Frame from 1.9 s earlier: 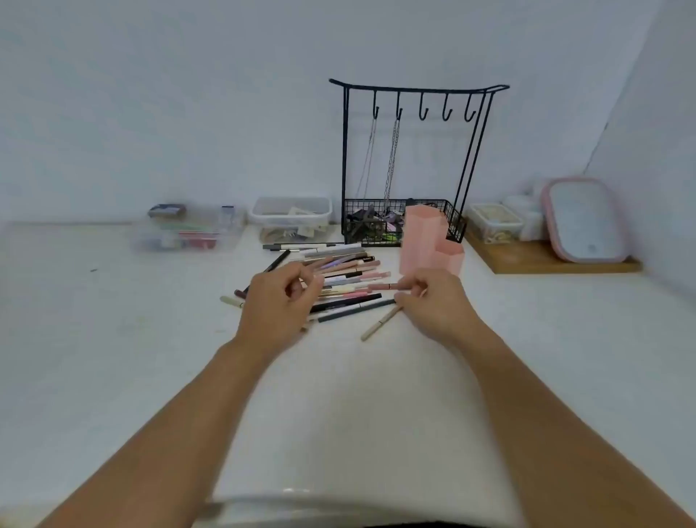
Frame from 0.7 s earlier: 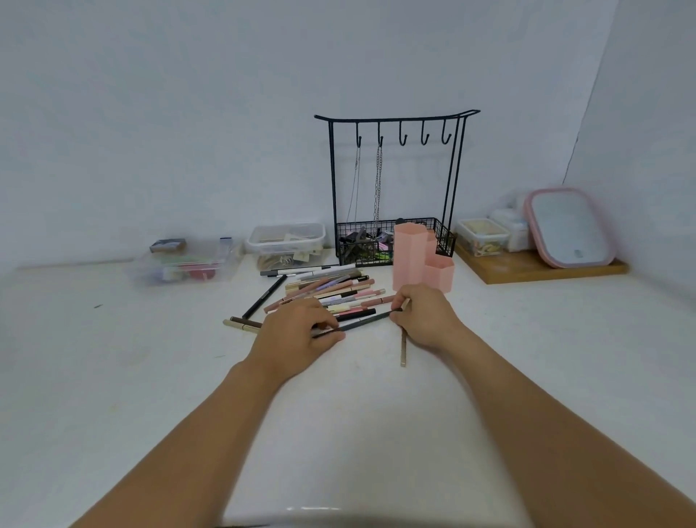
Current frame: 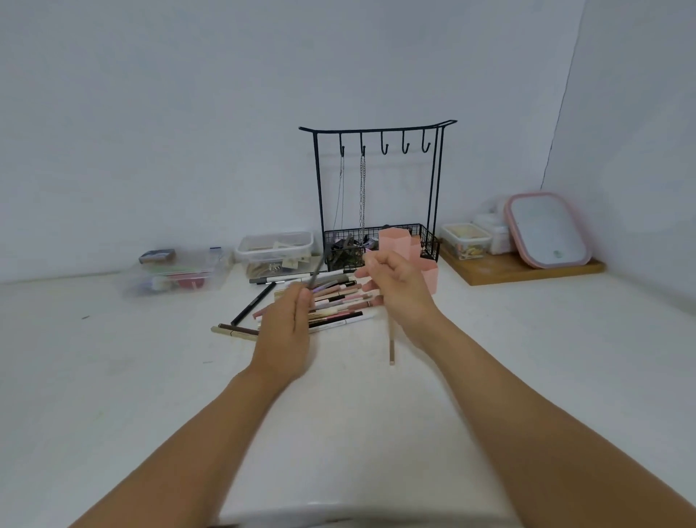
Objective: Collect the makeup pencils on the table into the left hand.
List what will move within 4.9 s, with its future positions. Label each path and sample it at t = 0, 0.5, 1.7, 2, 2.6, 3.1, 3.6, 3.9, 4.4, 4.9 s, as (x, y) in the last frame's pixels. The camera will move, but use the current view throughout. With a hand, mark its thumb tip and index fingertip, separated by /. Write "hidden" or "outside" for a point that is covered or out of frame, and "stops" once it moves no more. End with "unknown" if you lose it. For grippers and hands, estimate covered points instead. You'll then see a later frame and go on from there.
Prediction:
bunch of makeup pencils: hidden hidden (332, 290) (266, 274) (278, 277) (310, 295) (267, 279) (259, 279) (249, 278) (283, 281)
dark gray makeup pencil: (312, 281) (255, 272) (333, 276) (262, 266) hidden hidden (268, 269) (260, 268) hidden hidden
white makeup pencil: (339, 323) (330, 324) (334, 292) (268, 274) (277, 274) hidden hidden hidden hidden (274, 277)
gold makeup pencil: (391, 336) (391, 336) (391, 336) (391, 336) (382, 313) (312, 297) (263, 271) (254, 272) (243, 269) (281, 268)
black makeup pencil: (332, 319) (332, 319) (332, 319) (332, 319) (332, 319) (332, 319) (332, 319) (323, 326) (331, 261) (291, 295)
left hand: (304, 290)/(311, 313) (262, 289)/(281, 300) (331, 298)/(320, 326) (271, 282)/(286, 300) (292, 280)/(292, 309) (335, 318)/(335, 314) (286, 280)/(280, 304) (280, 283)/(275, 304) (275, 271)/(273, 293) (308, 282)/(312, 307)
right hand: (368, 262)/(363, 262) (371, 313)/(369, 309) (353, 279)/(352, 269) (379, 319)/(398, 319) (378, 305)/(384, 315) (313, 298)/(313, 303) (353, 307)/(354, 298) (361, 321)/(356, 318) (367, 288)/(364, 286) (303, 326)/(299, 326)

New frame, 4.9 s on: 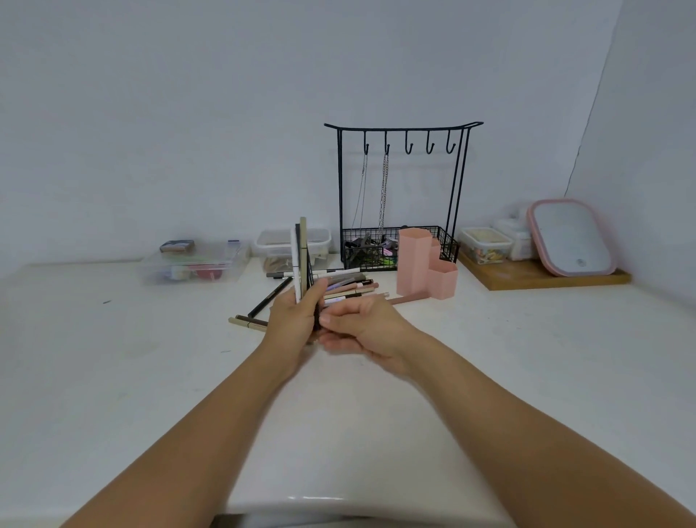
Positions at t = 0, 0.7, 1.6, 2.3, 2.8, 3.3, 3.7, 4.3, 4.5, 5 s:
bunch of makeup pencils: (303, 274) (280, 276) (321, 285) (281, 276) (287, 275) (293, 278) (274, 276) (272, 275) (276, 275) (297, 277)
white makeup pencil: (296, 270) (273, 276) (314, 286) (276, 278) (281, 279) (286, 281) hidden hidden hidden hidden
gold makeup pencil: (303, 261) (280, 257) hidden hidden hidden hidden hidden hidden hidden hidden
black makeup pencil: (312, 288) (278, 271) (320, 279) (287, 271) (292, 271) (295, 270) hidden hidden hidden hidden
rose pink makeup pencil: (406, 298) (386, 308) (329, 279) (278, 272) (284, 274) (288, 272) (261, 274) (260, 274) (265, 274) (283, 276)
dusty pink makeup pencil: hidden hidden hidden (344, 314) (363, 281) (302, 250) (290, 250) (272, 250) (279, 251) (300, 251)
cream makeup pencil: hidden hidden hidden hidden (335, 317) (335, 317) (335, 317) (337, 309) (332, 271) (311, 284)
left hand: (329, 277)/(331, 302) (313, 281)/(298, 304) (344, 300)/(338, 309) (311, 277)/(294, 301) (319, 281)/(305, 301) (338, 281)/(329, 293) (304, 274)/(309, 297) (309, 277)/(296, 296) (313, 270)/(297, 298) (339, 288)/(332, 296)
right hand: (322, 321)/(318, 321) (398, 306)/(392, 308) (327, 294)/(328, 292) (368, 314)/(365, 314) (396, 278)/(396, 277) (329, 306)/(324, 298) (349, 309)/(346, 303) (356, 312)/(350, 311) (360, 289)/(356, 286) (321, 326)/(321, 315)

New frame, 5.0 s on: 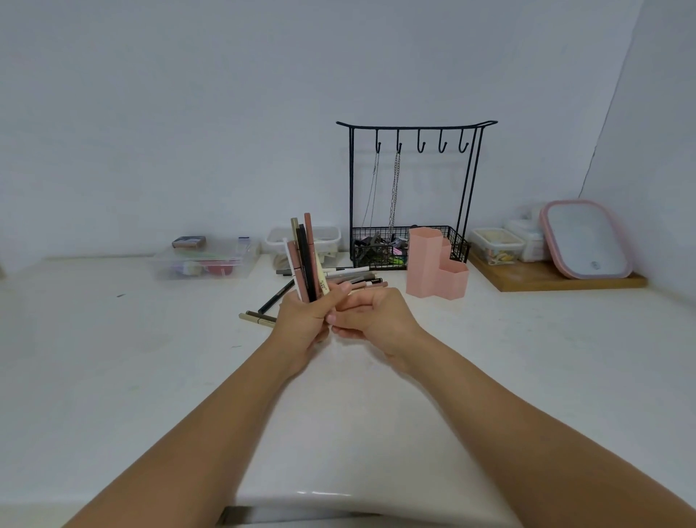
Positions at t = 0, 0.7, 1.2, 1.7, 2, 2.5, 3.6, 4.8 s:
bunch of makeup pencils: (308, 274) (285, 273) (287, 272) (305, 275) (302, 276) (277, 270) (302, 274) (304, 276)
rose pink makeup pencil: (298, 272) (272, 273) (278, 272) hidden hidden hidden hidden hidden
cream makeup pencil: (322, 281) (307, 287) (297, 259) hidden hidden hidden hidden hidden
silver pencil with pink ends: (351, 320) (353, 321) (355, 292) (305, 262) (292, 265) (269, 254) hidden hidden
white pencil with gray cap: (353, 308) (353, 308) (353, 308) (352, 310) (351, 311) (349, 313) (300, 277) (306, 268)
left hand: (350, 286)/(343, 294) (315, 274)/(324, 297) (322, 269)/(315, 296) (352, 286)/(337, 301) (335, 277)/(322, 306) (310, 261)/(297, 291) (336, 282)/(337, 293) (332, 275)/(336, 291)
right hand: (331, 323)/(331, 312) (377, 315)/(377, 306) (385, 302)/(391, 311) (326, 320)/(324, 318) (332, 313)/(332, 310) (380, 310)/(375, 308) (324, 317)/(319, 312) (336, 294)/(330, 293)

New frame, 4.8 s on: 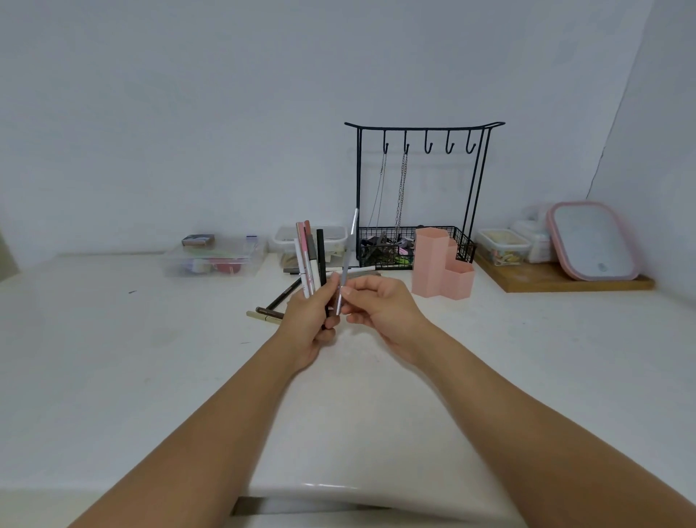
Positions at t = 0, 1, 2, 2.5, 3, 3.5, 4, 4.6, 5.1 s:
bunch of makeup pencils: (312, 274) (294, 270) (308, 273) (300, 271) (276, 270) (278, 270) (302, 272) (282, 267) (288, 270)
thin silver makeup pencil: (347, 261) (304, 254) (317, 252) hidden hidden hidden hidden hidden hidden
peach makeup pencil: hidden (362, 302) (335, 268) (313, 268) hidden hidden hidden hidden hidden
white makeup pen: hidden (353, 296) hidden hidden (338, 299) (336, 277) (319, 276) (285, 257) hidden
left hand: (340, 273)/(343, 290) (327, 268)/(317, 292) (350, 283)/(342, 286) (331, 278)/(333, 291) (315, 269)/(303, 285) (311, 260)/(299, 288) (346, 287)/(337, 289) (318, 276)/(317, 291) (326, 266)/(310, 294)
right hand: (343, 292)/(338, 291) (389, 306)/(385, 294) (340, 299)/(333, 287) (347, 307)/(344, 303) (356, 303)/(349, 296) (358, 300)/(355, 294) (328, 311)/(323, 301) (380, 308)/(377, 295) (381, 313)/(378, 308)

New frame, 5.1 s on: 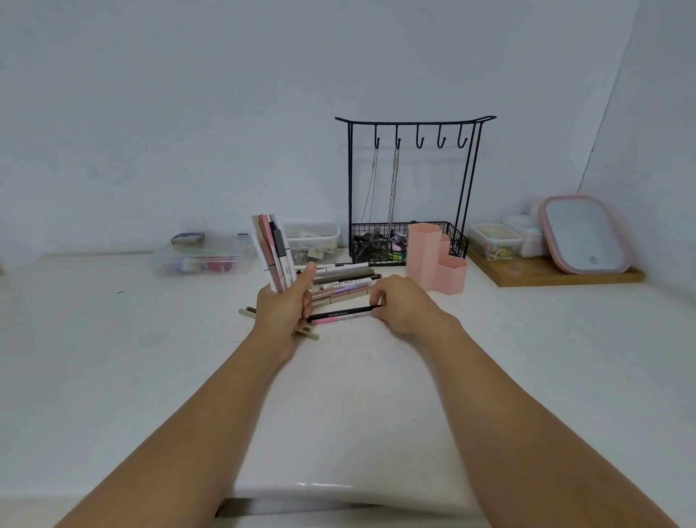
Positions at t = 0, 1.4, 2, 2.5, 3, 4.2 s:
pink pencil holder: (433, 261) (433, 261) (433, 261) (433, 261) (433, 261) (415, 274)
bunch of makeup pencils: (278, 268) (294, 269) (284, 266) (293, 268) (311, 271) (305, 269)
black eyeliner pencil: (343, 312) (302, 257) (285, 256) (297, 256) (317, 266) hidden
silver pencil with pink ends: (344, 318) hidden (347, 312) (352, 245) (322, 252) (305, 252)
left hand: (317, 263)/(301, 291) (338, 281)/(330, 291) (317, 268)/(311, 287) (333, 271)/(319, 288) (349, 299)/(335, 299) (344, 277)/(324, 294)
right hand: (375, 310)/(371, 304) (317, 317)/(321, 305) (371, 310)/(366, 293) (349, 270)/(346, 275) (326, 288)/(328, 291) (428, 276)/(455, 248)

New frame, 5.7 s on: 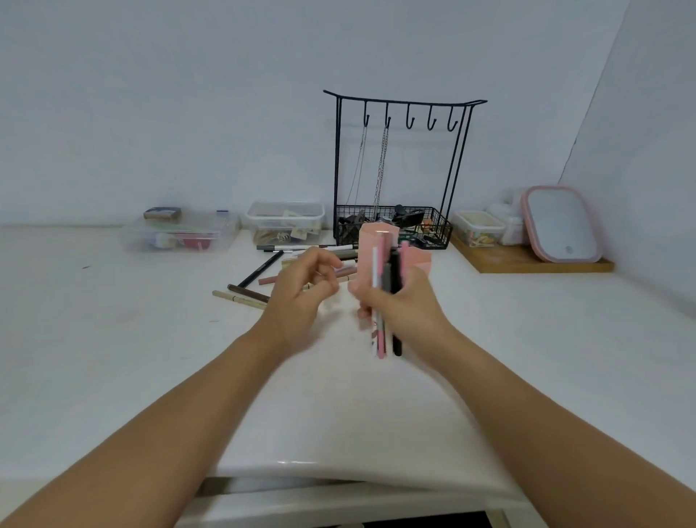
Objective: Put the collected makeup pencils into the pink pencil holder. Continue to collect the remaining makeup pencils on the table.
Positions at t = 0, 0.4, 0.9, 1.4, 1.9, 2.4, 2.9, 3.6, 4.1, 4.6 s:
pink pencil holder: (386, 267) (386, 267) (386, 267) (392, 276) (425, 268) stops
bunch of makeup pencils: (387, 294) (458, 209) (433, 213) (426, 236) (453, 239) stops
charcoal makeup pencil: hidden hidden hidden hidden hidden hidden hidden (289, 252) (299, 260) (285, 232)
left hand: (333, 287)/(342, 271) (331, 283)/(337, 285) (335, 284)/(340, 286) (334, 278)/(337, 285) (328, 275)/(329, 283) (277, 276)/(284, 257) (285, 278)/(271, 266) (293, 281)/(270, 281) (290, 283)/(267, 279) (287, 238)/(293, 248)
right hand: (354, 280)/(368, 284) (428, 183)/(439, 198) (407, 198)/(413, 211) (396, 239)/(401, 241) (428, 269)/(445, 243) (345, 282)/(337, 252) (328, 285)/(332, 254) (303, 254)/(319, 251) (322, 264)/(318, 271) (315, 247)/(312, 242)

